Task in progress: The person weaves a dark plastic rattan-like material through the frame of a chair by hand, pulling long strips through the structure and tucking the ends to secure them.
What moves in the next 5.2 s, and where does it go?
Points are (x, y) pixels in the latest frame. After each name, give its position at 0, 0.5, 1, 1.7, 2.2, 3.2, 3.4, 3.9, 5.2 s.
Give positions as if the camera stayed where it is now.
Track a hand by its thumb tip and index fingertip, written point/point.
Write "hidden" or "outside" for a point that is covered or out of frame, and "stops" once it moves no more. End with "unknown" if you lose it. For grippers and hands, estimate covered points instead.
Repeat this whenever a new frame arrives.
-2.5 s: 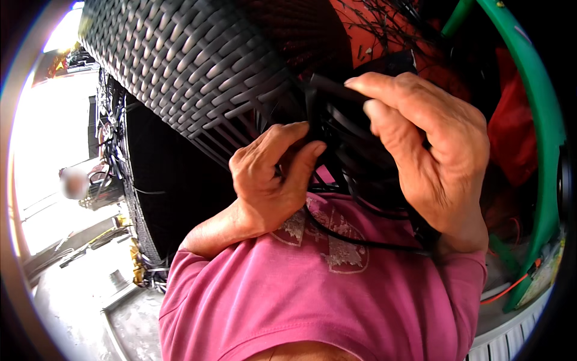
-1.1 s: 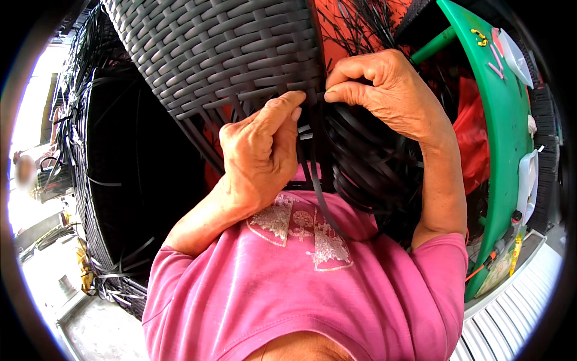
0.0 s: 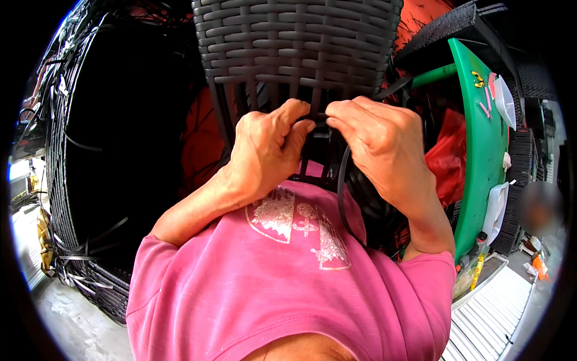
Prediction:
black woven rattan chair frame: (293, 59) (289, 57) (290, 55) (306, 48) (267, 27) (235, 28) (235, 28) (247, 18) (298, 67)
dark plastic rattan strip: (343, 167) (297, 106) (270, 131) (241, 103) (204, 116) (242, 87) (246, 93) (257, 95) (222, 90)
left hand: (306, 123)/(303, 115) (258, 120)/(268, 91) (263, 143)/(263, 138) (247, 113)/(235, 95) (203, 139)/(199, 141) (243, 94)/(233, 100) (245, 95)/(235, 101) (241, 91)/(248, 86) (200, 80)/(209, 80)
right hand: (341, 126)/(342, 121) (313, 131)/(305, 113) (286, 131)/(267, 112) (257, 105)/(251, 96) (241, 115)/(224, 96) (252, 91)/(242, 88) (254, 95)/(242, 94) (265, 100)/(254, 93) (351, 112)/(351, 100)

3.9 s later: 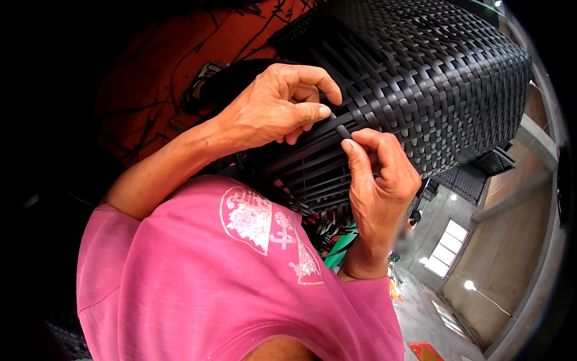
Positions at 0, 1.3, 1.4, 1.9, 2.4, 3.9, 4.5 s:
black woven rattan chair frame: (410, 99) (362, 122) (364, 123) (362, 127) (364, 130) (388, 126) (385, 127)
dark plastic rattan strip: (343, 132) (294, 79) (293, 77) (320, 97) (313, 103) (376, 170) (369, 152)
bunch of loose dark rattan strips: (326, 226) (326, 226) (326, 226) (326, 226) (326, 226) (326, 226) (349, 214)
left hand: (331, 113)/(332, 109) (280, 43)/(287, 52) (273, 43)/(282, 49) (268, 61)/(284, 60) (286, 73)/(296, 74) (352, 161)/(364, 169) (310, 79)/(300, 77)
right hand: (348, 143)/(356, 139) (359, 167)/(372, 166) (362, 166)/(371, 166) (367, 165)/(370, 169) (372, 163)/(378, 163) (367, 175)/(374, 173) (367, 194)/(374, 196)

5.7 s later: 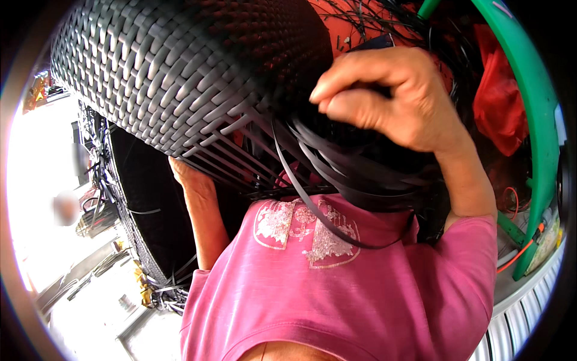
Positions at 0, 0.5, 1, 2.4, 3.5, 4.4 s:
black woven rattan chair frame: (194, 86) (189, 95) (207, 88) (212, 84) (218, 92) (196, 130)
dark plastic rattan strip: hidden (318, 138) (370, 112) (292, 269) (302, 268) hidden
bunch of loose dark rattan strips: (361, 167) (305, 149) (378, 161) (352, 144) stops
left hand: (169, 134)/(178, 115) (170, 141)/(178, 125) (167, 158)/(156, 153) (260, 131)/(256, 120) (282, 137)/(269, 139) (335, 189)/(354, 179)
right hand: (333, 106)/(315, 102) (324, 217)/(307, 197) (464, 188)/(443, 152) (301, 152)/(295, 115) (325, 169)/(302, 158) (255, 269)/(220, 259)

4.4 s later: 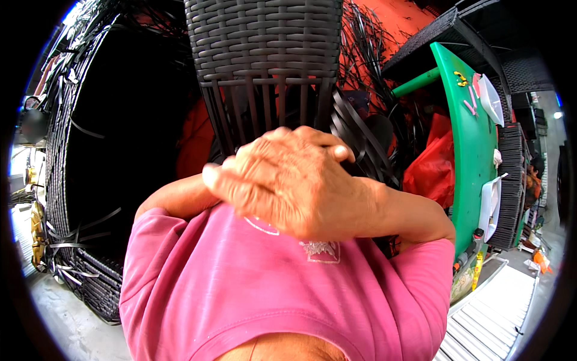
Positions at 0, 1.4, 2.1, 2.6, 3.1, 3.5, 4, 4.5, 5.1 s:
black woven rattan chair frame: (266, 54) (266, 54) (265, 65) (249, 62) (265, 60) (256, 48) (252, 41) (248, 37) (185, 49)
dark plastic rattan strip: hidden (275, 132) (279, 113) (256, 126) (257, 107) (244, 114) (239, 106) (226, 105) (164, 90)
left hand: (345, 152)/(345, 159) (264, 134)/(272, 127) (270, 117)/(271, 115) (243, 132)/(244, 128) (233, 119)/(238, 106) (233, 122)/(232, 122) (234, 112)/(214, 108) (222, 105)/(215, 106) (126, 113)/(138, 110)
right hand: (250, 205)/(222, 176) (287, 134)/(281, 125) (291, 116)/(289, 110) (266, 125)/(258, 102) (263, 119)/(266, 112) (250, 118)/(246, 103) (247, 117)/(247, 106) (231, 109)/(227, 101) (208, 112)/(202, 95)

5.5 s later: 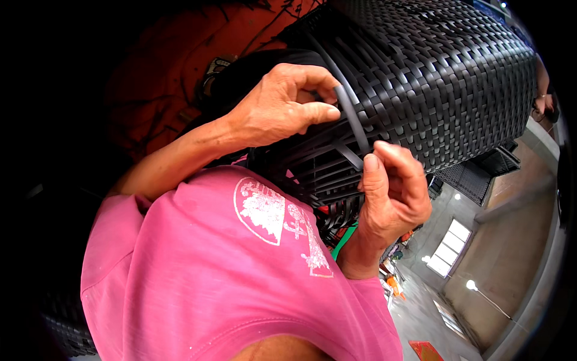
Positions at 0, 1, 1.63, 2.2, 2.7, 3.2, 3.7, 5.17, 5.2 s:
black woven rattan chair frame: (415, 95) (402, 124) (410, 121) (412, 120) (410, 126) (413, 128) (408, 129) (386, 128) (386, 128)
dark plastic rattan strip: (353, 122) (305, 50) (326, 85) (298, 38) (287, 51) (304, 51) (296, 58) (309, 83) (309, 83)
left hand: (338, 101)/(341, 99) outside (342, 66)/(313, 84) (308, 56)/(322, 71) (307, 59)/(321, 67) (299, 54)/(315, 63) (309, 59)/(320, 74) (303, 97)/(308, 93) (303, 97)/(309, 92)
right hand: (363, 154)/(375, 144) (380, 167)/(394, 163) (330, 138)/(345, 137) (338, 133)/(344, 143) (341, 126)/(346, 129) (339, 127)/(346, 125) (344, 130)/(352, 137) (329, 140)/(337, 131) (328, 140)/(336, 131)

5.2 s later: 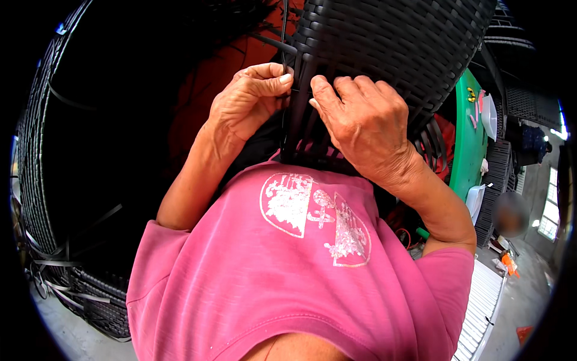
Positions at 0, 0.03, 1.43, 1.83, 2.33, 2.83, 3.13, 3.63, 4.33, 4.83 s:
black woven rattan chair frame: (379, 59) (378, 59) (380, 73) (384, 69) (388, 61) (359, 70) (354, 54) (328, 30) (325, 8) (325, 8)
dark plastic rattan strip: (285, 63) (285, 63) (309, 108) (296, 82) (296, 49) (257, 45) (240, 27) (193, 8) hidden hidden
dark plastic rattan strip: hidden hidden hidden hidden hidden hidden hidden (420, 127) (440, 143) (447, 174)
bunch of loose dark rattan strips: (433, 149) (433, 149) (433, 149) (433, 149) (433, 149) (433, 149) (433, 149) (420, 163) (446, 153) (410, 137)
left hand: (287, 76)/(290, 71) (287, 75)/(291, 69) (285, 88)/(291, 83) (283, 77)/(301, 63) (283, 39)/(295, 45) (249, 42)/(254, 43) (239, 25)/(254, 33) (221, 12)/(231, 30) (437, 189)/(460, 179) (440, 172)/(425, 172)
right hand: (328, 98)/(327, 86) (327, 98)/(325, 86) (322, 116)/(325, 107) (322, 118)/(319, 112) (324, 104)/(328, 98) (326, 149)/(331, 129) (324, 114)/(339, 79) (416, 135)/(428, 131) (449, 216)/(458, 201) (462, 189)/(448, 161)

